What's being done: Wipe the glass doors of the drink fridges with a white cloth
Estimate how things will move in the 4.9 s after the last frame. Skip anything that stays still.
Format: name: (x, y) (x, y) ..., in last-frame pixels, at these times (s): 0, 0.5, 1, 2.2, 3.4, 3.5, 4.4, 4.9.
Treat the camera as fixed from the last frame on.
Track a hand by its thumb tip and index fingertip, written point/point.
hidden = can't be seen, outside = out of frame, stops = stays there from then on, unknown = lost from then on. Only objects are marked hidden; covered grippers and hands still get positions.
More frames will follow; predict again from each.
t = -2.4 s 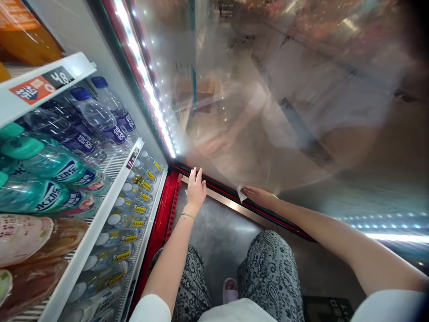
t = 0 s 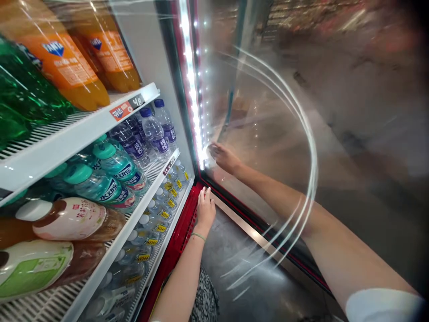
white cloth: (211, 153) (288, 142) (384, 188) (414, 236) hidden hidden hidden hidden
red-framed glass Coca-Cola fridge door: (308, 103) (308, 103) (308, 103) (308, 103) outside outside hidden outside
left hand: (212, 200)/(211, 188) (232, 189)/(231, 174) (315, 177)/(338, 146) outside unknown
right hand: (216, 159)/(206, 155) (291, 168)/(273, 151) (414, 202)/(378, 183) outside/(402, 241) unknown

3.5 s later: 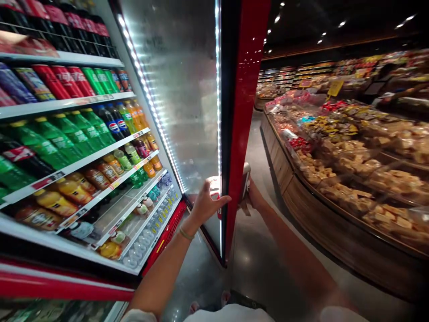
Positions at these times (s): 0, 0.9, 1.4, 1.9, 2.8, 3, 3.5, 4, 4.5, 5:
white cloth: (245, 204) (94, 252) (43, 247) (71, 154) (56, 129) (40, 99) outside outside outside outside
red-framed glass Coca-Cola fridge door: (196, 121) (99, 150) (91, 156) (90, 132) stops
left hand: (230, 196)/(217, 179) outside outside outside (28, 148)/(6, 130) (11, 141)/outside outside outside outside outside
right hand: (246, 171)/(233, 182) (51, 247)/(57, 246) (4, 237)/(10, 237) (64, 136)/(73, 132) (56, 127)/(37, 126) (40, 103)/(20, 90) outside outside outside outside

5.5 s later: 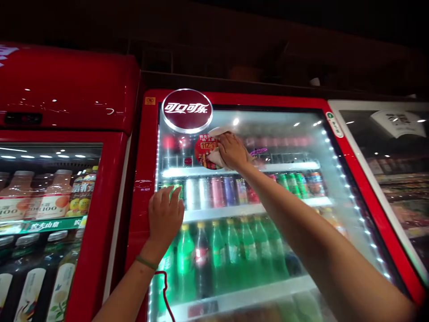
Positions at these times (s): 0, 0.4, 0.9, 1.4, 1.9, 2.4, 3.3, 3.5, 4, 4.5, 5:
white cloth: (221, 148) (236, 146) (250, 153) (270, 146) (294, 145) (288, 156) (322, 151) (323, 151) (332, 161) (343, 182) (319, 182)
left hand: (180, 200)/(180, 188) (221, 190)/(223, 179) (227, 190)/(228, 179) (258, 189)/(257, 176) (266, 183)/(265, 170) (276, 183)/(270, 169) (278, 186)/(276, 169) (279, 186)/(276, 169) (280, 186)/(275, 169) (280, 190)/(275, 173) (280, 193)/(275, 175)
right hand: (214, 148)/(211, 140) (231, 144)/(228, 134) (249, 149)/(242, 142) (269, 143)/(265, 136) (288, 143)/(282, 136) (287, 154)/(278, 147) (317, 147)/(309, 141) (322, 146)/(314, 142) (327, 159)/(320, 152) (339, 176)/(333, 172) (313, 181)/(304, 174)

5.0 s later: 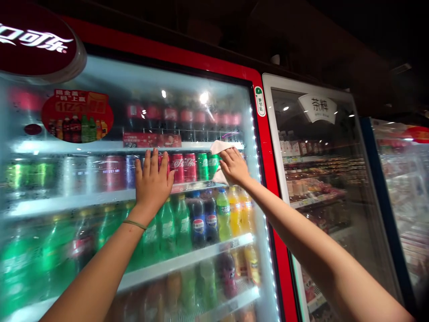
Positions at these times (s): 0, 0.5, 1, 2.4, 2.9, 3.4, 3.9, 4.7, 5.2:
white cloth: (226, 160) (225, 145) (196, 139) (130, 148) (114, 137) (75, 144) (19, 147) outside outside
left hand: (173, 172)/(167, 152) (167, 174)/(166, 156) (130, 182)/(141, 167) (63, 186)/(82, 178) (15, 205)/(30, 192) outside/(11, 207) outside/(8, 224) outside outside
right hand: (219, 159)/(217, 152) (216, 140)/(217, 135) (192, 139)/(192, 132) (119, 145)/(116, 134) (98, 139)/(96, 124) (63, 149)/(54, 136) (1, 146)/outside outside outside

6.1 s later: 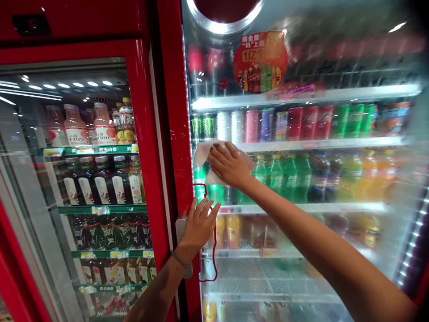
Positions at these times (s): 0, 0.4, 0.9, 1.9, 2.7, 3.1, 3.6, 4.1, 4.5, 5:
white cloth: (218, 161) (221, 155) (212, 133) (250, 143) (299, 130) (331, 137) (362, 130) (418, 134) outside (415, 164)
left hand: (213, 214)/(220, 203) (213, 215)/(219, 204) (214, 210)/(219, 199) (236, 204)/(236, 190) (279, 200)/(283, 184) (289, 190)/(291, 176) (304, 164)/(306, 148) (324, 160)/(333, 143) (322, 160)/(334, 143) (322, 161)/(330, 143)
right hand: (214, 161)/(206, 152) (216, 158)/(207, 152) (203, 137)/(192, 125) (243, 144)/(233, 135) (289, 138)/(280, 128) (321, 139)/(312, 128) (350, 135)/(341, 124) (400, 135)/(394, 123) outside (405, 162)/(406, 153)

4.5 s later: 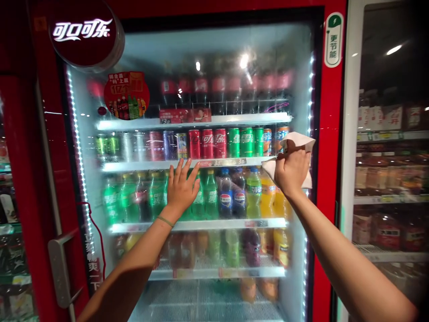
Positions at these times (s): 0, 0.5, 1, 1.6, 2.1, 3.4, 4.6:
white cloth: (292, 160) (281, 182) (256, 200) (230, 186) (208, 187) (177, 203) (110, 183)
left hand: (196, 180)/(199, 164) (196, 180)/(198, 165) (196, 181)/(199, 165) (185, 191)/(189, 177) (159, 202)/(163, 192) (127, 213)/(132, 209) (69, 228)/(78, 221)
right hand: (279, 157)/(285, 146) (273, 181)/(278, 172) (244, 200)/(244, 194) (221, 188)/(224, 181) (200, 188)/(200, 180) (166, 204)/(162, 193) (99, 191)/(88, 181)

